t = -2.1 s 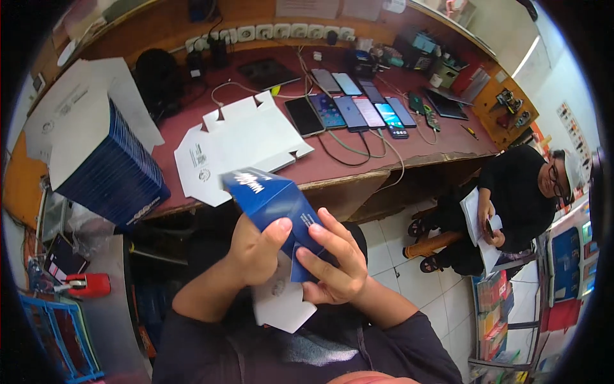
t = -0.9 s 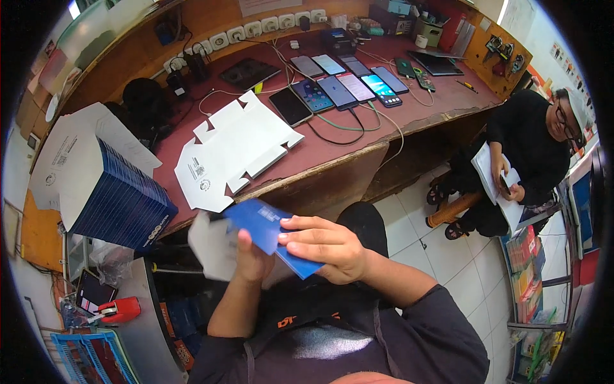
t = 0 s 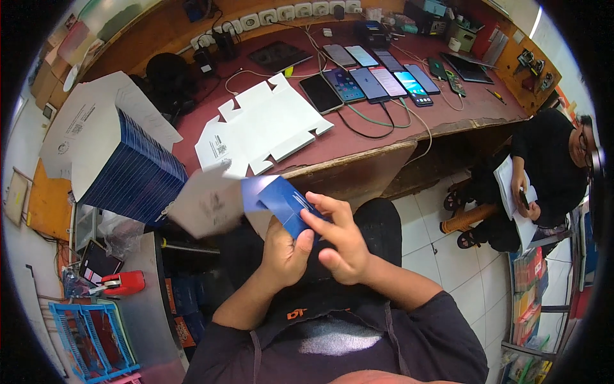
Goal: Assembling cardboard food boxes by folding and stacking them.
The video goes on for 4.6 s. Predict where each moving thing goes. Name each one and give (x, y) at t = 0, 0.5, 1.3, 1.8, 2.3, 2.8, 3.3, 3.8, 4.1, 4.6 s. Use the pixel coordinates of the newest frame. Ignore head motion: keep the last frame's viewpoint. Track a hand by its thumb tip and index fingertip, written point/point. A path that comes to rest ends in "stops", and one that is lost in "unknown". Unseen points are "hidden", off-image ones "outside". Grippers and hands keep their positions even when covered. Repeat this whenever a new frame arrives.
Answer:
blue and white cardboard food box: (264, 204) (305, 232) (180, 138) (84, 118) (76, 150) (72, 155) (83, 147) (92, 148) (95, 145) (90, 150)
left hand: (308, 235)/(313, 223) (296, 291)/(303, 277) (258, 211)/(239, 222) (68, 191)/(66, 178) (74, 185)/(67, 167) (109, 160)/(100, 158) (116, 156)/(109, 169) (112, 129)/(110, 137) (124, 125)/(123, 136) (72, 174)/(74, 163)
right hand: (315, 253)/(303, 213) (335, 217)/(327, 207) (269, 209)/(250, 146) (130, 74)/(118, 62) (96, 115)/(102, 91) (137, 143)/(119, 148) (130, 156)/(127, 152) (132, 127)/(116, 124) (130, 128)/(117, 116) (119, 125)/(117, 112)

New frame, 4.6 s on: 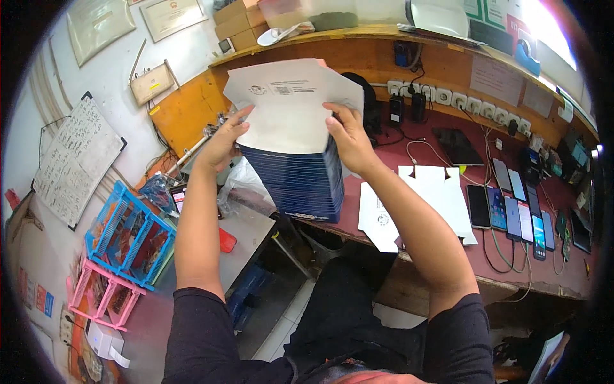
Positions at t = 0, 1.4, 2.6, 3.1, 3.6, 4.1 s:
blue and white cardboard food box: (422, 204) (426, 206) (438, 256) (464, 245) (478, 251) (466, 257)
left hand: (248, 121)/(252, 113) (435, 234)/(431, 232) (447, 262)/(445, 248) (475, 238)/(469, 241) (477, 244)/(475, 247) (476, 229)/(487, 222)
right hand: (329, 123)/(328, 109) (430, 323)/(431, 322) (464, 259)/(460, 244) (429, 301)/(445, 287) (432, 301)/(455, 293) (452, 342)/(464, 300)

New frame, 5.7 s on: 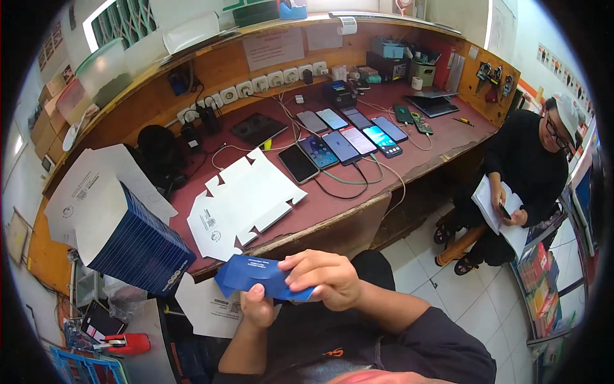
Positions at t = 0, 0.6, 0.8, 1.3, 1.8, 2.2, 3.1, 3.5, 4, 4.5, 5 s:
blue and white cardboard food box: (251, 283) (253, 294) (248, 286) (278, 264) (265, 247) (247, 242) (98, 191) (90, 206) (78, 222) (91, 218) (90, 212)
left hand: (257, 285)/(267, 262) (276, 296)/(287, 270) (284, 302)/(290, 274) (280, 338)/(287, 319) (241, 283)/(227, 296) (242, 281)/(222, 292) (78, 242)/(73, 228) (78, 261)/(72, 228) (105, 238)/(90, 226) (113, 234)/(104, 230) (110, 230)/(105, 233)
right hand: (314, 289)/(293, 279) (284, 305)/(277, 287) (285, 318)/(276, 283) (304, 267)/(281, 237) (309, 246)/(319, 215) (276, 255)/(275, 223) (122, 155)/(115, 141) (101, 157)/(103, 152) (132, 225)/(106, 204) (130, 230)/(127, 232) (125, 233)/(125, 230)

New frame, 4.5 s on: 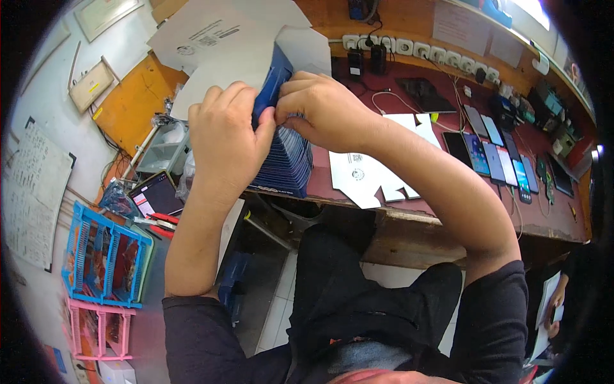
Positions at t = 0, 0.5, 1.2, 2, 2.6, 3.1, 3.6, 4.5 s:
blue and white cardboard food box: (240, 82) (239, 75) (240, 77) (246, 81) (250, 74) (251, 84) (242, 83) (240, 66)
stack of nested blue food boxes: (278, 158) (278, 158) (278, 158) (278, 158) (268, 139) (265, 144) (257, 141) (258, 131)
left hand: (268, 114)/(256, 103) (260, 108)/(245, 108) (269, 74)/(252, 75) (284, 77)/(268, 90) (188, 83)/(199, 78) (198, 106)/(194, 89) (237, 178)/(244, 167) (247, 210)/(268, 207)
right hand: (291, 121)/(285, 121) (278, 121)/(279, 117) (298, 90)/(285, 69) (292, 89)/(287, 67) (289, 50)/(282, 52) (297, 67)/(293, 50) (304, 174)/(314, 149) (281, 221)/(321, 156)

